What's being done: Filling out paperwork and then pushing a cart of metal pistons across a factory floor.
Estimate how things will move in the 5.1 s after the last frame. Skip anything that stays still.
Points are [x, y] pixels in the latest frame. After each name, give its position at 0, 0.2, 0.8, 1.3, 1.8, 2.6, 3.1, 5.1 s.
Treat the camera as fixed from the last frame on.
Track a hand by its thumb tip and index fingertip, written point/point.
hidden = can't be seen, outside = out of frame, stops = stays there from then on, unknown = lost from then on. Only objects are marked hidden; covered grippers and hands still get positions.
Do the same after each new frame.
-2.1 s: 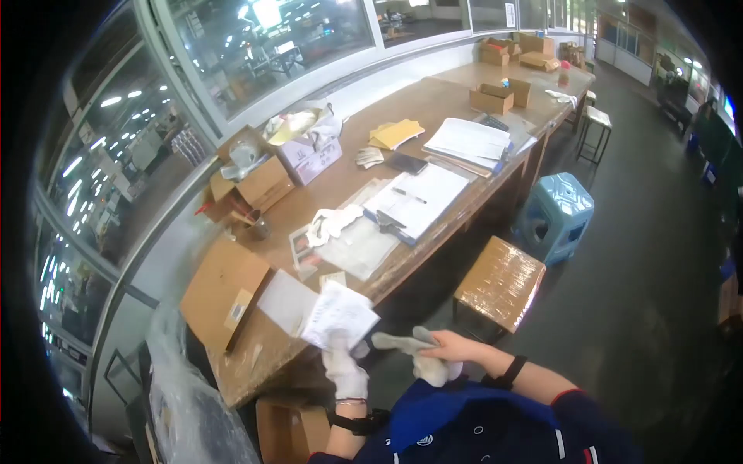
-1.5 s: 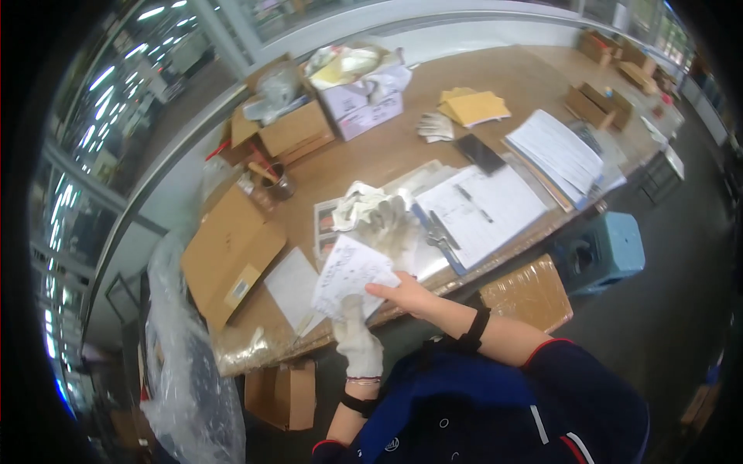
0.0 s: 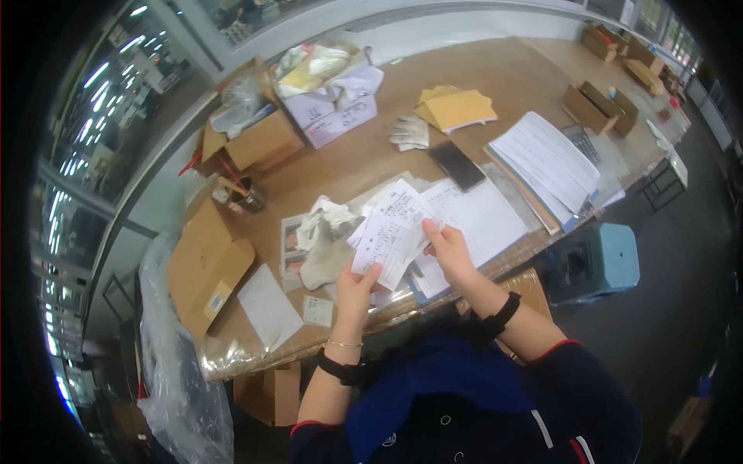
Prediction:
white paper slips: [392, 232] [431, 218] [421, 237] [405, 239] [452, 244] stops
ballpoint pen: hidden hidden hidden [449, 213] [491, 229] [479, 249] [475, 253] [488, 246]
left hand: [375, 263]/[368, 250] [366, 267]/[369, 263] [408, 265]/[401, 255] [389, 265]/[384, 261] [436, 263]/[416, 227] [444, 272]/[429, 238] stops
right hand: [425, 220]/[415, 229] [466, 212]/[456, 225] [455, 230]/[447, 239] [455, 232]/[449, 216] [492, 216]/[478, 224] [450, 244]/[459, 250] [449, 247]/[458, 253] [465, 239]/[473, 246]

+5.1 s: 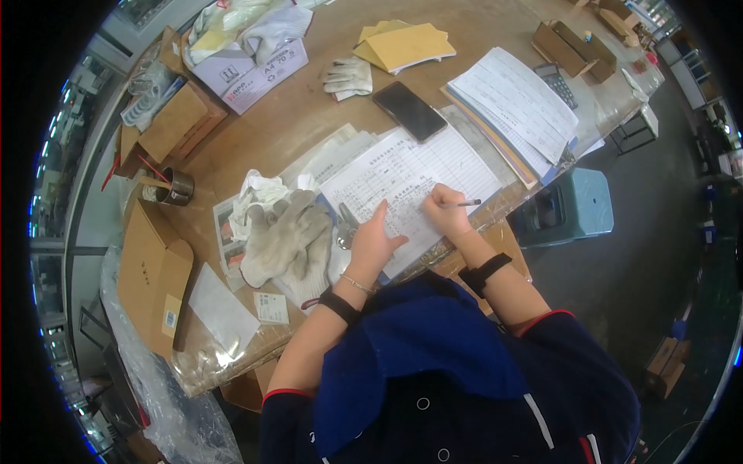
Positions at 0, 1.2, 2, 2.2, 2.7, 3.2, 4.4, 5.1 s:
white paper slips: [407, 204] [412, 204] [413, 202] [414, 198] [367, 237] [351, 247] [301, 242] [303, 241]
ballpoint pen: [455, 204] [473, 194] [469, 196] [478, 183] [458, 213] [449, 218] [409, 215] [408, 216]
left hand: [406, 242]/[382, 203] [405, 242]/[382, 203] [404, 239]/[383, 199] [396, 244]/[376, 200] [354, 269]/[309, 228] [340, 276]/[335, 258] [290, 275]/[297, 272] [293, 274]/[300, 273]
right hand: [427, 197]/[436, 205] [442, 187]/[453, 197] [445, 184]/[454, 194] [455, 171]/[460, 177] [411, 232]/[417, 212] [396, 238]/[404, 216] [379, 211]/[391, 217] [378, 213]/[390, 218]

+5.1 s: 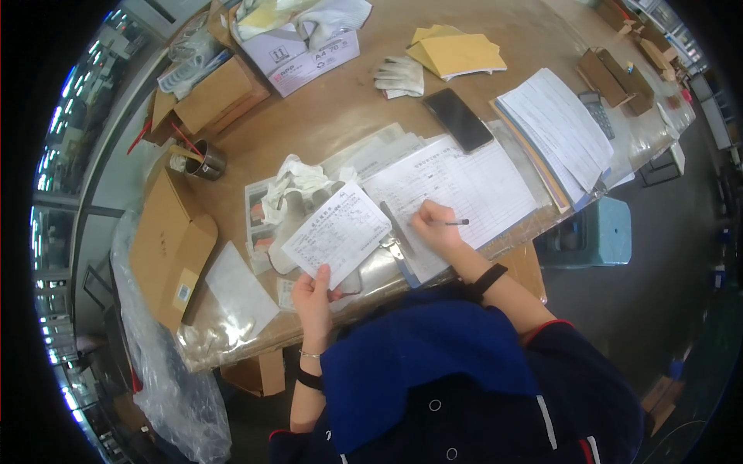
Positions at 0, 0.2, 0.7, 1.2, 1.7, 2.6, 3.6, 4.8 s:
ballpoint pen: [443, 223] [447, 220] [451, 221] [446, 221] [456, 215] [462, 210] [468, 206] [468, 206]
right hand: [414, 216]/[426, 222] [415, 215]/[426, 222] [420, 211]/[430, 220] [419, 212]/[429, 220] [426, 207]/[436, 216] [433, 204]/[444, 213] [442, 199]/[453, 208] [443, 199]/[452, 208]

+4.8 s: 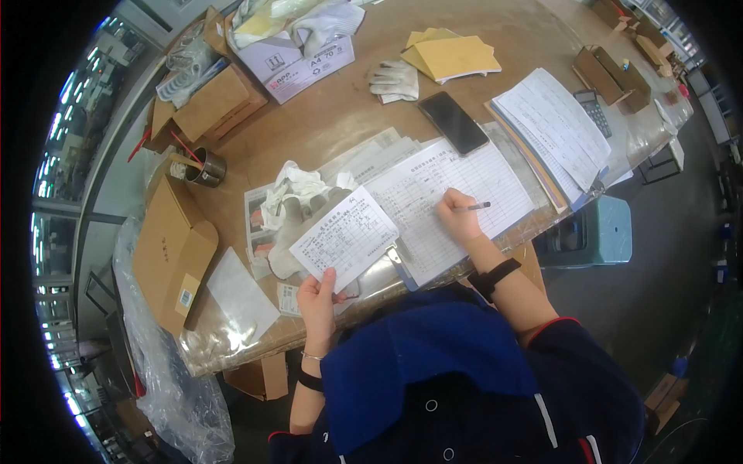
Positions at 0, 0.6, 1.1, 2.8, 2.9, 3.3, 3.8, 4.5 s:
ballpoint pen: [466, 209] [469, 206] [479, 200] [491, 195] stops
right hand: [441, 202]/[449, 211] [446, 198]/[454, 207] [456, 191]/[464, 201] [467, 189]/[473, 196] [466, 188]/[472, 196] [460, 183]/[472, 194] stops

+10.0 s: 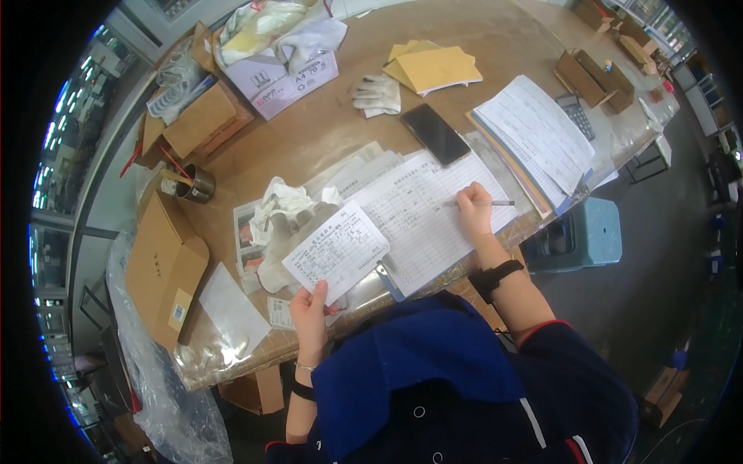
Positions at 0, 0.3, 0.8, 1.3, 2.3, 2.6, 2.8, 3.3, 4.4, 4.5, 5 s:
white paper slips: [336, 252] [335, 253] [334, 252] [334, 251] [335, 250] [335, 250] [336, 250] [328, 250] [313, 260] [312, 269] [300, 315]
ballpoint pen: [483, 203] [478, 202] [471, 207] [463, 211] [466, 211] [466, 208] [470, 206] [461, 199] [419, 170] stops
left hand: [321, 282]/[328, 280] [320, 283]/[327, 281] [320, 282]/[326, 280] [321, 282]/[327, 280] [321, 282]/[328, 280] [321, 281]/[328, 279] [321, 281]/[328, 279] [316, 281]/[322, 278] [303, 294]/[310, 294] [302, 305]/[309, 303] [302, 350]/[309, 346]
right hand: [455, 194]/[464, 204] [454, 195]/[464, 204] [445, 199]/[455, 208] [437, 204]/[448, 213] [440, 203]/[451, 212] [439, 201]/[450, 211] [441, 199]/[451, 210] [442, 186]/[448, 181] [435, 342]/[427, 336] [440, 347]/[430, 341] [439, 363]/[426, 358]

